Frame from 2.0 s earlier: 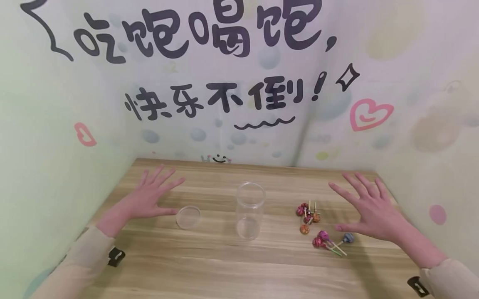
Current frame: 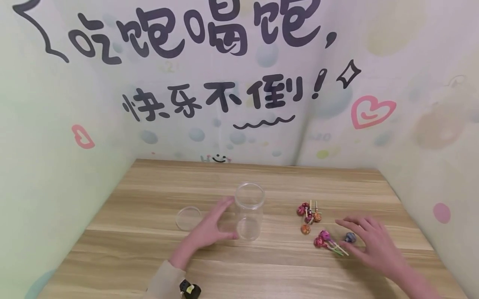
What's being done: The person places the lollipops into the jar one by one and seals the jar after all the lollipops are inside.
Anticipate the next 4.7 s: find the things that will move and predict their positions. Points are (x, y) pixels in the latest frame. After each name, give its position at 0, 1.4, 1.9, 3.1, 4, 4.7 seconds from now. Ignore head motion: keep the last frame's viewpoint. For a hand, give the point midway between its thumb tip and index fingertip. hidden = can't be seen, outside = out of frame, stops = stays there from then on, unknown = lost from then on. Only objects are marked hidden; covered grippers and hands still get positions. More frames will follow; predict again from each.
pink-purple lollipop: (325, 235) (325, 236) (324, 236) (287, 184) (246, 193) (245, 202)
left hand: (236, 216) (246, 222) stops
right hand: (337, 233) (332, 242) (331, 242) (296, 185) (254, 189) (252, 196)

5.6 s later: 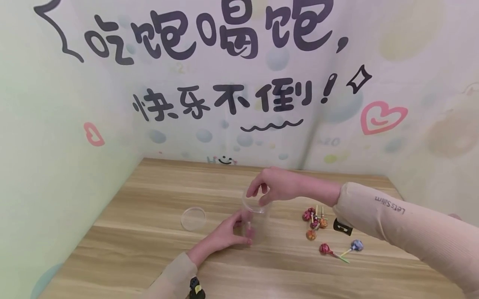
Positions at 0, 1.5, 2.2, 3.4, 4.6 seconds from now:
red lollipop with green stick: (325, 248) (325, 248) (325, 248) (324, 247) (312, 198)
right hand: (254, 200) (312, 207) (330, 232) (330, 255) (320, 205)

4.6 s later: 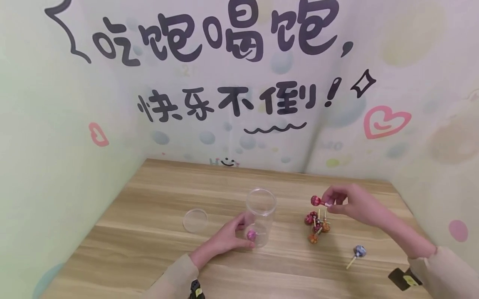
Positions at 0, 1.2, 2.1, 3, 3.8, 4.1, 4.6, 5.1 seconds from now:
red lollipop with green stick: (316, 200) (273, 192) (255, 205) (254, 206) (257, 229) stops
right hand: (324, 207) (282, 193) (264, 200) (261, 202) (261, 200) (263, 198) (285, 196) (294, 219)

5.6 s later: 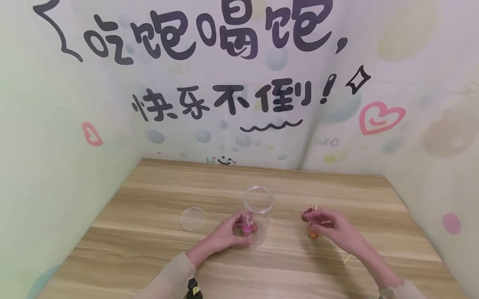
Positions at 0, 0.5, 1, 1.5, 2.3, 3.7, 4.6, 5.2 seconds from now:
orange lollipop: (313, 234) (318, 234) (318, 235) (318, 234) (317, 202) (259, 193) (253, 207) (254, 209)
right hand: (307, 221) (320, 231) (322, 238) (322, 239) (325, 207) (267, 189) (258, 202) (259, 202)

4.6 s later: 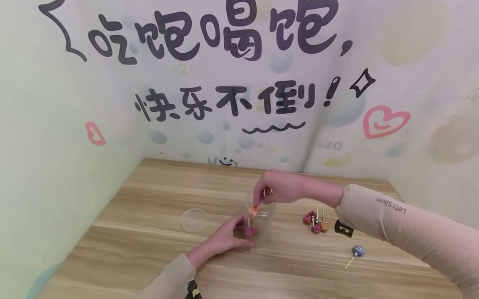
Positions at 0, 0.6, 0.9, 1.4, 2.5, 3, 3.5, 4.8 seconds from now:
orange lollipop: (254, 210) (256, 212) (262, 236) stops
dark red lollipop: (308, 218) (308, 218) (308, 218) (308, 218) (308, 218) (308, 218) (308, 218) (304, 209)
right hand: (259, 205) (261, 204) (259, 204) (262, 197) (302, 196) (307, 211) (314, 221) (313, 213)

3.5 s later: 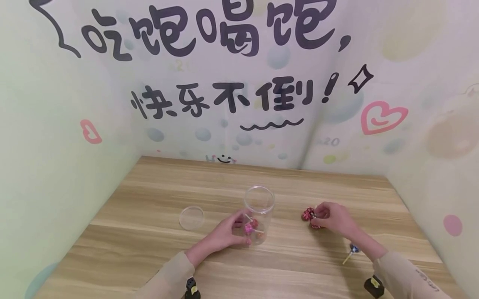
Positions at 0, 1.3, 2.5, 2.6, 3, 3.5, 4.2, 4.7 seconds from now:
dark red lollipop: (306, 215) (301, 206) (266, 181) (261, 186) (253, 199) (251, 211) (257, 223) (257, 223)
right hand: (312, 218) (311, 210) (276, 181) (271, 183) (261, 192) (257, 199) (257, 202) (256, 196)

